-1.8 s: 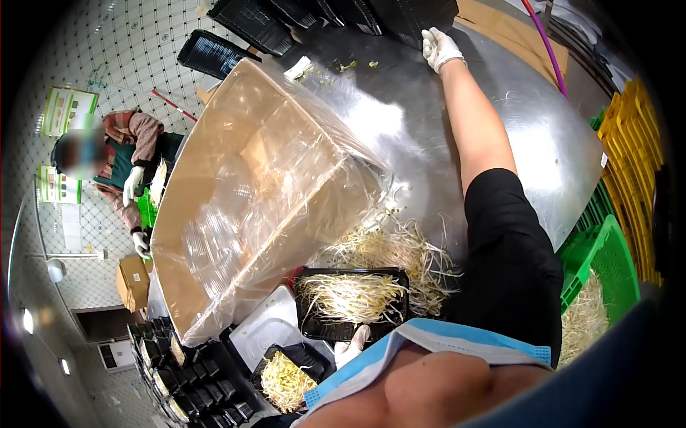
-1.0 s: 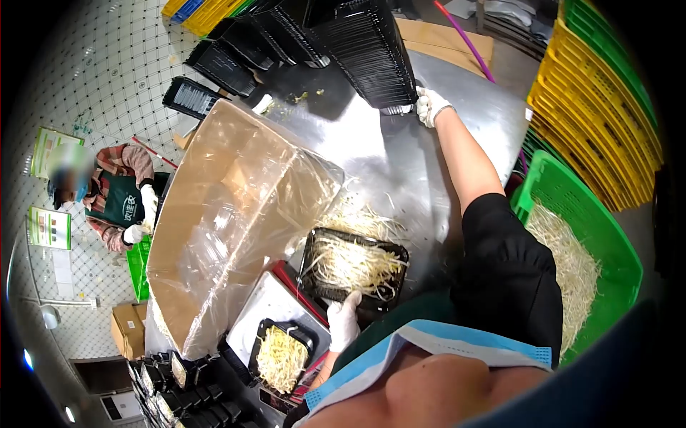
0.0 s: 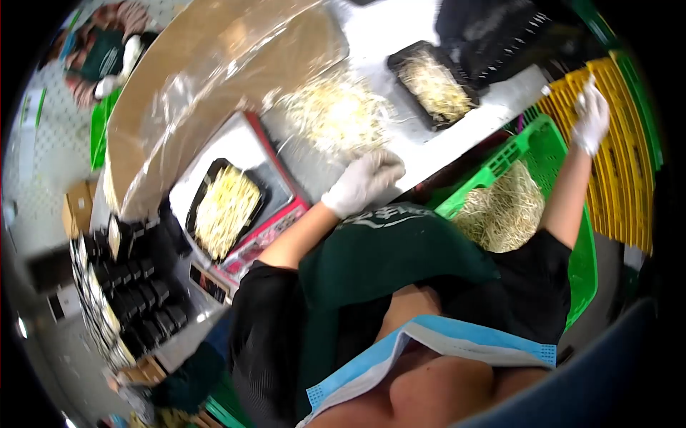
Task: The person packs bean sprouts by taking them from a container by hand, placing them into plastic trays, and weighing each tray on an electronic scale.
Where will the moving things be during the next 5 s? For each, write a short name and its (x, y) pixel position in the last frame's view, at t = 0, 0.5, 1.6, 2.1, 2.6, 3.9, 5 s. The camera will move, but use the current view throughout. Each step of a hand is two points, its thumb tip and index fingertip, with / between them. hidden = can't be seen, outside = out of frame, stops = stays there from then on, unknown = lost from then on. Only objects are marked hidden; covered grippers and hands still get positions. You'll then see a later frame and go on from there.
black tray of yellow bean sprouts: (225, 210) (225, 210) (219, 206) (219, 200) hidden (228, 200) (186, 250)
clear plastic lid: hidden hidden hidden hidden hidden (227, 199) (183, 252)
left hand: (403, 173)/(403, 170) (165, 292)/(165, 276) (233, 221)/(202, 195) (234, 220)/(205, 184) unknown
right hand: (586, 85)/(584, 82) (282, 157)/(262, 132) (224, 222)/(200, 196) (237, 34)/(242, 33) unknown

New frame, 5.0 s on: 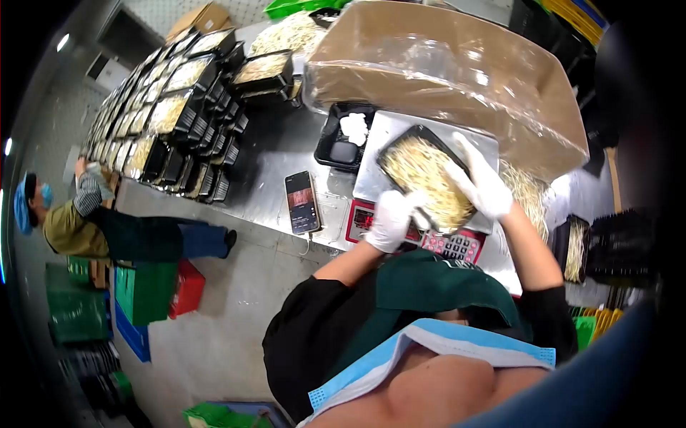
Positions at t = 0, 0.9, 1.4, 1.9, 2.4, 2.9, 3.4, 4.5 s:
black tray of yellow bean sprouts: (427, 180) (273, 54) hidden hidden hidden hidden hidden hidden
clear plastic lid: (427, 178) (271, 51) hidden hidden hidden hidden hidden hidden
left hand: (418, 198)/(423, 201) (299, 90)/(303, 85) (529, 316)/(527, 311) (539, 335)/(544, 330) (541, 340)/(543, 335) (535, 354)/(545, 346) (495, 360)/(509, 364) (498, 373)/(520, 374)
right hand: (453, 170)/(464, 138) (526, 255)/(535, 241) (517, 383)/(525, 377) (533, 352)/(553, 350) (533, 351)/(550, 347) (521, 372)/(537, 362) (475, 390)/(505, 381) (488, 399)/(510, 391)

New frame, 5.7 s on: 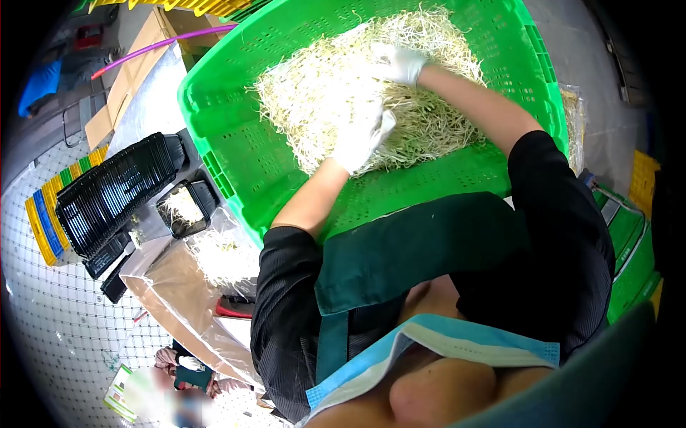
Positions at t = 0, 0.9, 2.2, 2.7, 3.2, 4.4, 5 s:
black tray of pale bean sprouts: (183, 209) (183, 209) (183, 209) (183, 209) (185, 205) (238, 225) (238, 360)
handful of bean sprouts: hidden hidden hidden hidden (377, 101) (317, 130) (231, 347)
left hand: (381, 127)/(388, 110) (376, 99)/(359, 75) (347, 98)/(335, 92) (171, 231)/(161, 231) (177, 231)/(176, 231) (226, 245)/(205, 220) (248, 356)/(234, 353)
right hand: (365, 83)/(360, 67) (392, 96)/(371, 62) (372, 128)/(370, 72) (379, 120)/(373, 62) (386, 119)/(375, 62) (346, 119)/(261, 125) (252, 355)/(231, 351)

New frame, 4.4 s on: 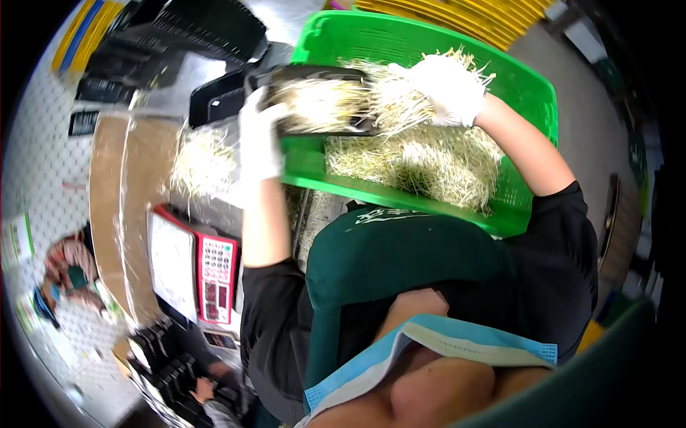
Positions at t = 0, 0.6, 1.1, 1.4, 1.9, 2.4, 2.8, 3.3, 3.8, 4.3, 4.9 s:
black tray of pale bean sprouts: (313, 102) (161, 246) (151, 272) (156, 261) (157, 271) (155, 263) (154, 262) (163, 255) (151, 266) (160, 269) (162, 263)
handful of bean sprouts: (413, 94) (165, 228) (153, 270) (158, 255) (157, 266) (154, 263) (152, 258) (164, 252) (151, 265) (161, 268) (163, 260)
left hand: (281, 112)/(272, 89) (170, 254)/(156, 243) (147, 278)/(130, 286) (158, 261)/(145, 256) (158, 262)/(145, 258) (159, 302)/(145, 298) (160, 256)/(146, 253) (167, 260)/(141, 255) (155, 299)/(127, 304) (161, 273)/(156, 267) (173, 266)/(139, 261)
right hand: (429, 104)/(391, 63) (175, 256)/(157, 237) (171, 284)/(157, 275) (172, 236)/(149, 242) (163, 131)/(159, 131) (187, 117)/(185, 111) (153, 256)/(131, 248) (153, 153)/(153, 145) (181, 126)/(172, 120) (155, 266)/(139, 255) (117, 181)/(111, 174)

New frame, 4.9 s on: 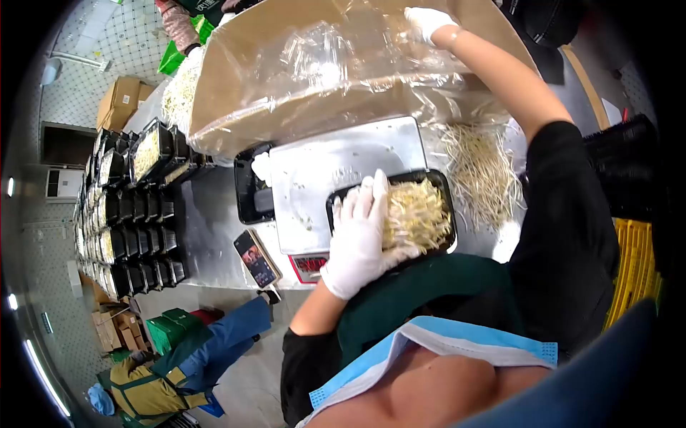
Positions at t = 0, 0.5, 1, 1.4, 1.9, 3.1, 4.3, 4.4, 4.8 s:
black tray of pale bean sprouts: (392, 217) (387, 221) (391, 233) (391, 233) (396, 199) (395, 199) (204, 208) (208, 199) (203, 202)
clear plastic lid: hidden (403, 41) (391, 189) (388, 201) (395, 191) (395, 193) (203, 207) (207, 197) (202, 200)
handful of bean sprouts: (399, 217) (394, 215) (391, 229) (391, 229) (396, 198) (395, 198) (204, 208) (208, 199) (202, 200)
left hand: (408, 249)/(380, 175) (415, 253)/(353, 174) (317, 266)/(307, 198) (327, 212)/(333, 195) (328, 183)/(309, 169) (345, 235)/(346, 215) (199, 222)/(199, 213) (205, 213)/(204, 207) (495, 315)/(510, 284)
right hand: (407, 31)/(407, 16) (407, 11)/(409, 1) (478, 244)/(461, 218) (444, 177)/(438, 159) (429, 167)/(420, 160) (446, 217)/(442, 245) (491, 230)/(503, 197) (494, 255)/(513, 227) (499, 325)/(517, 305)

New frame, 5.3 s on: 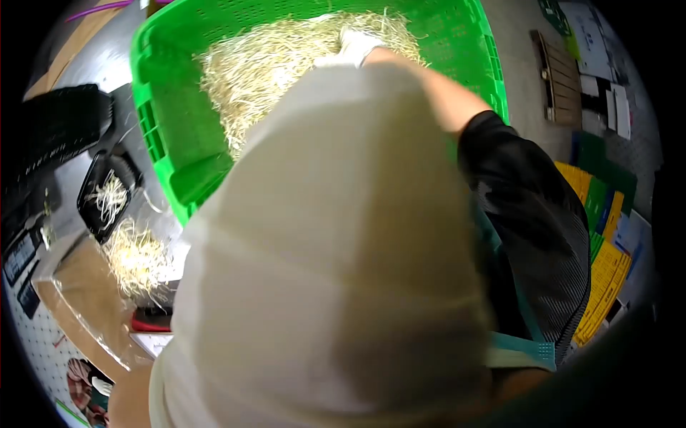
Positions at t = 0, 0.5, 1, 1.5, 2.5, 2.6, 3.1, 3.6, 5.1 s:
left hand: (345, 194)/(351, 129) (188, 159)/(174, 146) (179, 194)/(155, 183) (181, 198)/(156, 185) (260, 356)/(244, 354) (265, 356)/(252, 353) (250, 358)/(238, 351) (248, 364)/(235, 360) (297, 313)/(284, 278)
right hand: (315, 68)/(342, 36) (326, 91)/(301, 62) (252, 74)/(228, 41) (245, 43)/(234, 18) (277, 113)/(232, 83) (275, 114)/(229, 85) (277, 113)/(229, 84) (281, 113)/(233, 82) (307, 99)/(289, 52)

